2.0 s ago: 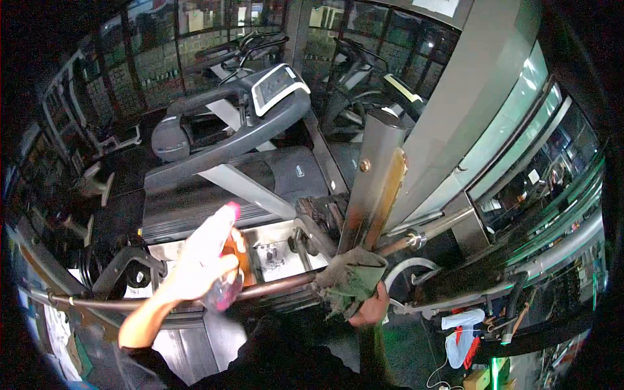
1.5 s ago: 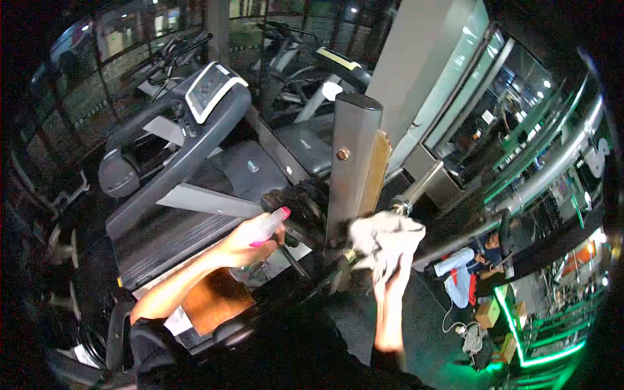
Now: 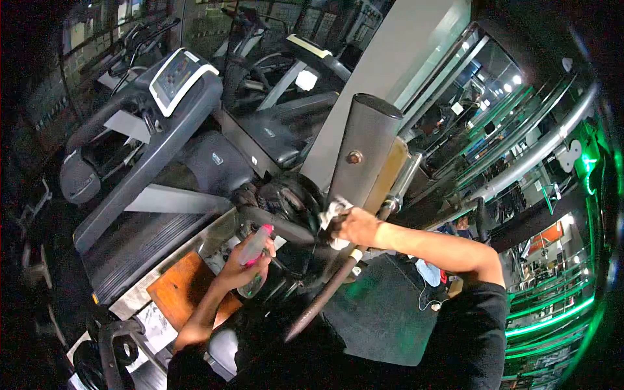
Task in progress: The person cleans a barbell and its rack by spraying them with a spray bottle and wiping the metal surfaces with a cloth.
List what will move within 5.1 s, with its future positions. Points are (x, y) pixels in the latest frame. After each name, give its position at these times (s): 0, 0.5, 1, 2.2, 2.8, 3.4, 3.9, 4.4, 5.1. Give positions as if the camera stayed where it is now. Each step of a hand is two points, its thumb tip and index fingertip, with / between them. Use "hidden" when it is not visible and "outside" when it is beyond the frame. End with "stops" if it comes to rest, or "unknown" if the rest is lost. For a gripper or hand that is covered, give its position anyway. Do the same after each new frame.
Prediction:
spray bottle with pink nozzle: (253, 260) (289, 255) (334, 279) (401, 337) (393, 317) (394, 283) (394, 286) (419, 280) (413, 235)
off-white cleaning cloth: (335, 220) (398, 156) (373, 109) (406, 263) (383, 180) (397, 144) (373, 205) (390, 153) (374, 193)
left hand: (269, 259)/(272, 242) (304, 258)/(308, 237) (350, 284)/(357, 252) (405, 326)/(399, 322) (393, 307)/(384, 303) (394, 273)/(384, 271) (393, 275)/(380, 273) (431, 271)/(397, 270) (423, 238)/(394, 237)
right hand: (346, 233)/(342, 231) (401, 178)/(390, 164) (377, 107)/(371, 91) (416, 242)/(403, 241) (385, 197)/(385, 184) (402, 151)/(395, 132) (377, 209)/(372, 190) (396, 167)/(394, 144) (380, 176)/(364, 174)

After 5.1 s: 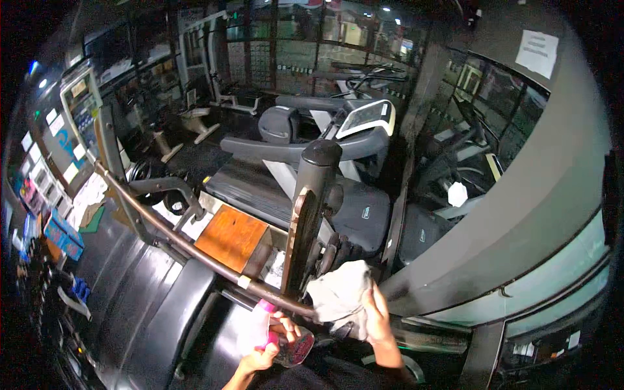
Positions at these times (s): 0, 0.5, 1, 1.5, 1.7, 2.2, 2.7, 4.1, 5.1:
spray bottle with pink nozzle: (277, 334) (282, 334) (306, 329) (325, 337) (329, 333) (341, 311) (331, 333) (329, 350) (320, 377)
off-white cleaning cloth: (341, 294) (380, 292) (407, 278) (405, 276) (404, 275) (375, 265) (314, 174) (278, 217) (307, 207)
left hand: (268, 342)/(269, 309) (297, 337)/(285, 305) (327, 325)/(308, 304) (343, 327)/(327, 322) (349, 321)/(333, 314) (363, 300)/(349, 291) (351, 320)/(330, 303) (350, 341)/(335, 327) (339, 364)/(321, 355)
right hand: (364, 289)/(359, 275) (405, 284)/(397, 275) (424, 264)/(418, 256) unknown

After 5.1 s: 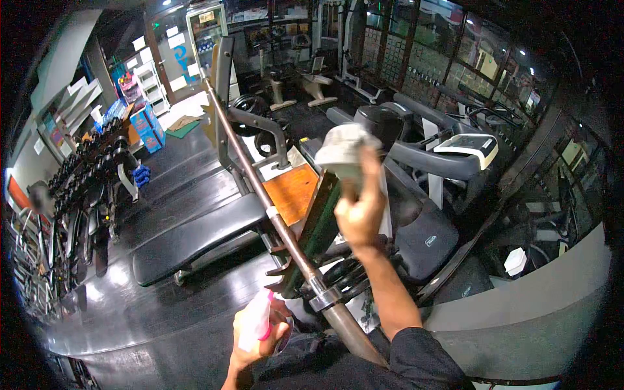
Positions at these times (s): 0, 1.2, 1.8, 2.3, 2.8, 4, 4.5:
spray bottle with pink nozzle: (263, 320) (274, 316) (274, 315) (287, 312) (286, 311) (284, 301) (282, 300)
off-white cleaning cloth: (346, 152) (360, 148) (325, 237) (370, 132) (387, 179) (379, 190) (338, 244)
left hand: (288, 322)/(281, 302) (297, 314)/(289, 295) (298, 314)/(293, 301) (309, 314)/(304, 298) (306, 309)/(302, 295) (305, 303)/(296, 268) (303, 302)/(293, 267)
right hand: (352, 181)/(368, 153) (363, 160)/(374, 142) (344, 244)/(346, 217) (353, 151)/(363, 133) (378, 167)/(392, 151) (385, 173)/(376, 163) (338, 242)/(345, 227)

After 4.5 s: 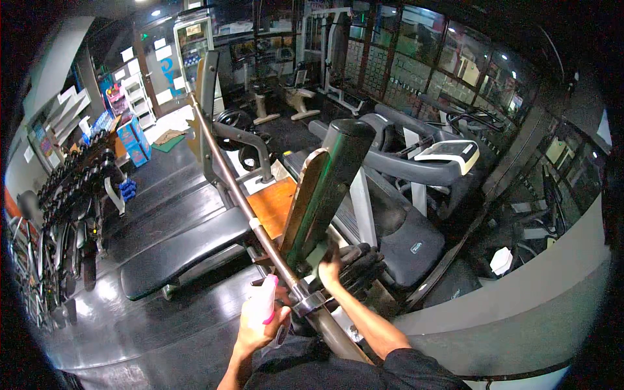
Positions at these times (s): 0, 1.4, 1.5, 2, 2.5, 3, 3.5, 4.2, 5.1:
spray bottle with pink nozzle: (267, 306) (264, 317) (264, 317) (263, 321) (266, 324) (261, 325) (251, 333) (244, 335) (220, 300)
off-white cleaning cloth: (321, 253) (311, 237) (318, 214) (320, 270) (320, 183) (304, 270) (315, 213) (275, 268) (309, 278)
left hand: (287, 308)/(275, 274) (286, 321)/(281, 302) (286, 322)/(281, 301) (283, 324)/(276, 300) (289, 325)/(283, 308) (284, 326)/(276, 314) (275, 331)/(268, 317) (263, 330)/(254, 310) (232, 297)/(227, 279)
right hand: (321, 252)/(327, 237) (312, 242)/(304, 239) (318, 222)/(310, 217) (327, 267)/(318, 260) (318, 200)/(316, 194) (307, 277)/(299, 271) (306, 223)/(300, 213) (284, 276)/(270, 267) (308, 264)/(303, 256)

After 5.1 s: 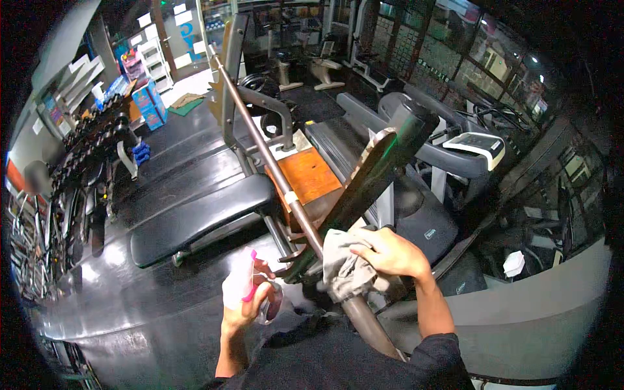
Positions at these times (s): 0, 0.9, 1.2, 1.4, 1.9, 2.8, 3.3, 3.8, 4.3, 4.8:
spray bottle with pink nozzle: (252, 284) (235, 239) (257, 251) (268, 271) (290, 302) (302, 329) (275, 284) (299, 275) (308, 275) (299, 271)
off-white cleaning cloth: (351, 263) (333, 281) (381, 274) (402, 338) outside outside (398, 378) (400, 363) (385, 338) (376, 326)
left hand: (266, 280)/(261, 261) (250, 254)/(259, 235) (263, 276)/(283, 253) (270, 297)/(296, 276) (293, 319)/(317, 304) (299, 348)/(318, 344) (275, 303)/(292, 302) (300, 296)/(321, 290) (308, 297)/(329, 292) (303, 289)/(322, 280)
right hand: (351, 248)/(346, 239) (346, 272)/(341, 262) (398, 281)/(413, 268) (412, 364)/(429, 342) outside outside (385, 378)/(403, 371) (388, 368)/(400, 354) (374, 348)/(386, 330) (368, 327)/(381, 309)

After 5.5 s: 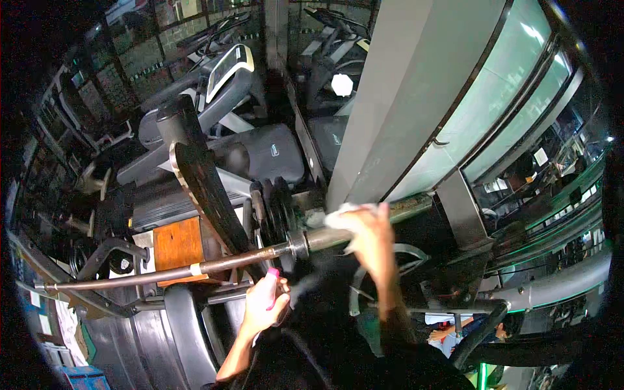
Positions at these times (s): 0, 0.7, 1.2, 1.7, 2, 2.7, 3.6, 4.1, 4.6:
spray bottle with pink nozzle: (269, 295) (268, 293) (272, 290) (272, 288) (269, 292) (274, 295) (278, 295) (283, 291) (280, 286)
off-white cleaning cloth: (351, 218) (412, 195) (418, 194) (427, 195) (353, 215) (408, 187) (389, 199) (411, 190) (401, 191)
left hand: (287, 294)/(281, 277) (286, 292)/(281, 275) (289, 291)/(286, 273) (290, 289)/(285, 271) (288, 290)/(281, 272) (291, 294)/(286, 275) (294, 292)/(288, 272) (298, 287)/(291, 265) (296, 278)/(286, 259)
right hand: (357, 226)/(346, 213) (414, 199)/(412, 186) (418, 182)/(423, 178) (427, 197)/(434, 190) (353, 221)/(346, 208) (401, 187)/(414, 179) (390, 209)/(385, 194) (418, 179)/(419, 180) (400, 202)/(404, 188)

